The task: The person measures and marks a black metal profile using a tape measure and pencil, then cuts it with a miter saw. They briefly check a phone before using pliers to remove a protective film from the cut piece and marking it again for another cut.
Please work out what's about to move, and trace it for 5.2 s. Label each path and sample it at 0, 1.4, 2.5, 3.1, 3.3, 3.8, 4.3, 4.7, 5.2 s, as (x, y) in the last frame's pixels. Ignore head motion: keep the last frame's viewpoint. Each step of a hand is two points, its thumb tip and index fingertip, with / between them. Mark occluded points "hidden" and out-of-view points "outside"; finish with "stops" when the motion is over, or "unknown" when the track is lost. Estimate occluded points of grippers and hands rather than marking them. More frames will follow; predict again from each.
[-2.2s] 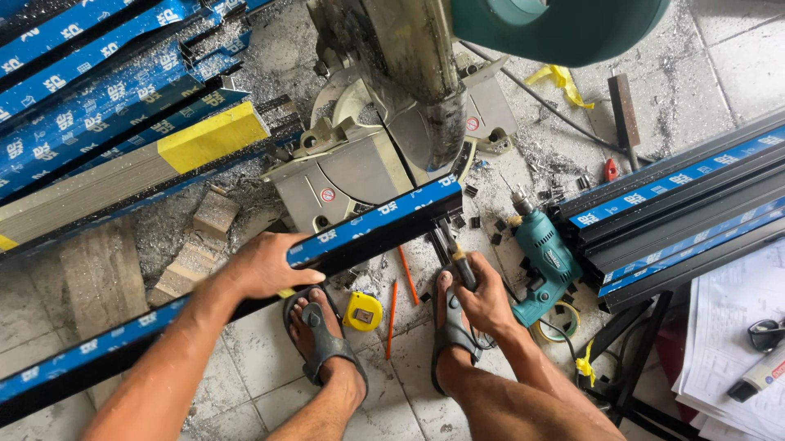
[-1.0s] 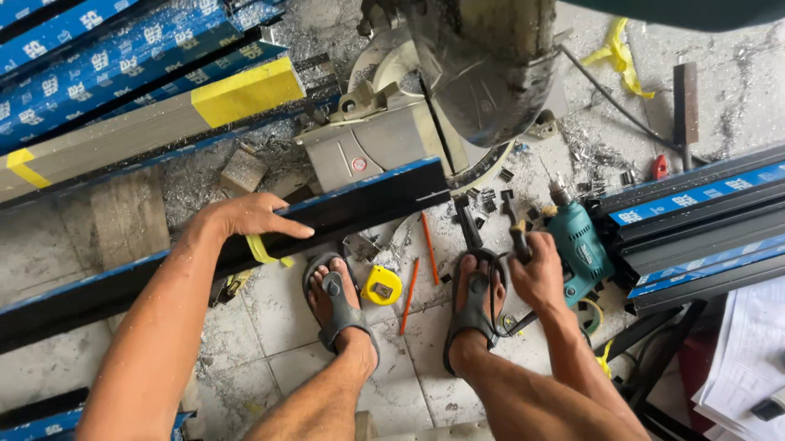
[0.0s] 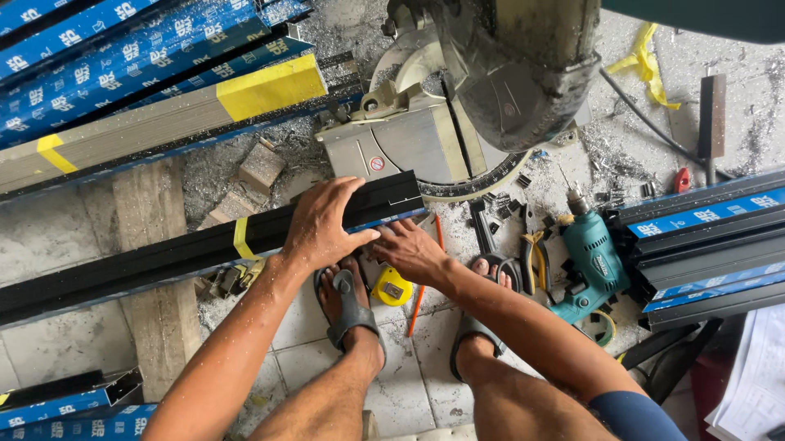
long black metal profile: (218, 247) (224, 240) (231, 241) (227, 240) (231, 238) (246, 236) (231, 237) (210, 244) (207, 249)
short metal profile offcut: (373, 250) (398, 191) (402, 193) (400, 192) stops
orange pencil: (439, 233) (439, 233) (439, 233) (443, 271) (444, 280) (510, 238) (503, 225) (431, 212) (411, 216)
left hand: (374, 243)/(366, 187) (408, 222)/(402, 167) (410, 226)/(401, 168) (410, 226)/(397, 164) (411, 226)/(396, 161) (408, 227)/(396, 166) (411, 226)/(399, 170) (415, 222)/(399, 161) (408, 211)/(401, 168)
right hand: (396, 265)/(375, 255) (410, 228)/(422, 167) (436, 235)/(431, 188) (442, 263)/(440, 247) (442, 274)/(437, 256) (483, 232)/(472, 239) (466, 216)/(458, 198) (411, 208)/(405, 204) (396, 205)/(390, 206)

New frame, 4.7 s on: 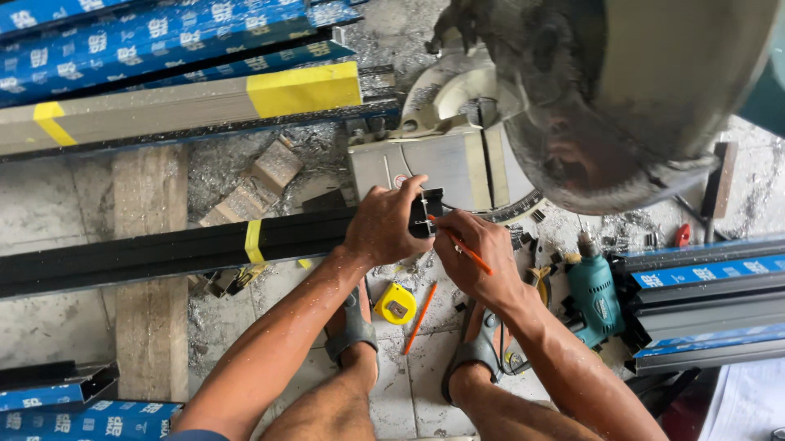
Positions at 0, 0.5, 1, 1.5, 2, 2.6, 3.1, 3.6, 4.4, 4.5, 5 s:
long black metal profile: (221, 246) (213, 250) (210, 249) (210, 250) (210, 250) (228, 248) (245, 218) (256, 191) (239, 190) stops
short metal profile offcut: (423, 214) (425, 210) (424, 209) (425, 210) (426, 212) (474, 247) (451, 306) stops
orange pencil: (462, 246) (428, 245) (427, 240) (433, 239) (451, 235) (510, 259) (436, 286) stops
miter saw with teal handle: (607, 92) (607, 92) (607, 92) (607, 92) (607, 92) (607, 92) (607, 92) (596, 89) (606, 169) (601, 165) (585, 169)
left hand: (434, 248)/(427, 184) (428, 235)/(428, 191) (421, 238)/(428, 192) (421, 240)/(428, 192) (426, 247)/(428, 191) (364, 274)/(368, 199) (340, 231)/(324, 190) (365, 207)/(348, 137) (369, 201)/(348, 133) (370, 203)/(348, 138) (370, 202)/(348, 141)
right hand: (442, 240)/(436, 234) (425, 233)/(419, 233) (423, 231)/(419, 229) (424, 231)/(421, 227) (435, 230)/(427, 225) (477, 271)/(492, 240) (505, 308)/(497, 262) outside (698, 243)/outside (694, 241)/outside (682, 239)/outside

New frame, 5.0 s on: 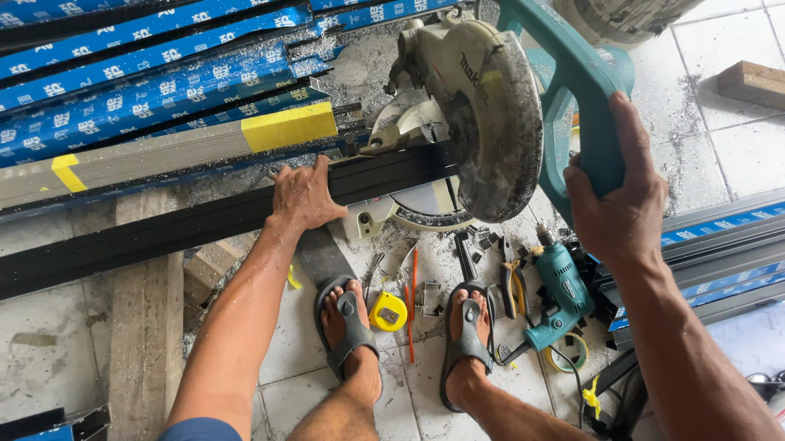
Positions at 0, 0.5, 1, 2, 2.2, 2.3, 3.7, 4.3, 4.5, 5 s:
long black metal profile: (228, 216) (227, 217) (226, 217) (321, 187) (299, 195) (279, 206) (220, 221) stops
left hand: (350, 218)/(327, 167) (350, 219)/(327, 167) (350, 219)/(328, 165) (337, 217)/(308, 173) (332, 224)/(305, 183) (338, 221)/(314, 180) (332, 223)/(321, 175) (333, 224)/(322, 175) (332, 223)/(322, 177) (339, 222)/(326, 173)
right hand: (579, 173)/(621, 105) (580, 177)/(622, 109) (578, 181)/(619, 109) (561, 184)/(600, 110) (549, 187)/(584, 115) (568, 188)/(606, 112) (580, 179)/(621, 111) stops

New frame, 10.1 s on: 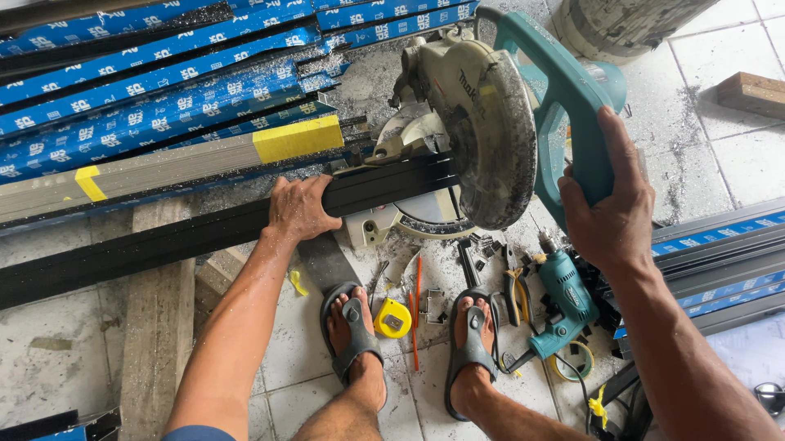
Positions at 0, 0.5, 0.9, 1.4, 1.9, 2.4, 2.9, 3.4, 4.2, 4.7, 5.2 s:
long black metal profile: (228, 224) (229, 225) (229, 226) (231, 225) (232, 227) (226, 227) (127, 261) (207, 243) (234, 244) stops
miter saw with teal handle: (493, 132) (493, 132) (493, 132) (492, 132) (492, 132) (492, 132) (466, 128) (501, 131) (509, 165) (509, 161) (503, 171)
left hand: (343, 228)/(331, 183) (347, 227)/(333, 182) (348, 227)/(330, 185) (346, 225)/(329, 185) (336, 229)/(320, 189) (330, 231)/(314, 190) (326, 235)/(319, 181) (349, 242)/(338, 189) (351, 246)/(337, 196) stops
right hand: (573, 187)/(607, 119) (572, 185)/(606, 119) (572, 185)/(608, 118) (573, 186)/(606, 118) (572, 186)/(607, 121) (573, 187)/(607, 117) (474, 130)/(490, 27) (596, 181)/(650, 72) (601, 202)/(657, 101) (604, 206)/(650, 104) (588, 230)/(639, 140)

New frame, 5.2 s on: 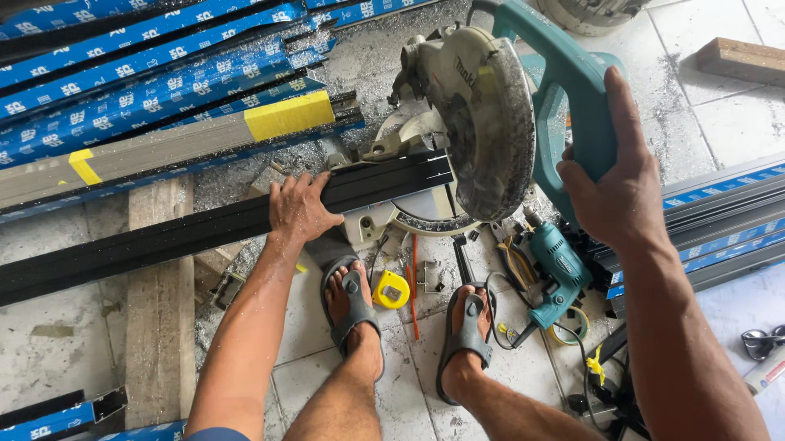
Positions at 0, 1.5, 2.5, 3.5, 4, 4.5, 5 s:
right hand: (572, 173)/(615, 79) (566, 186)/(613, 104) stops

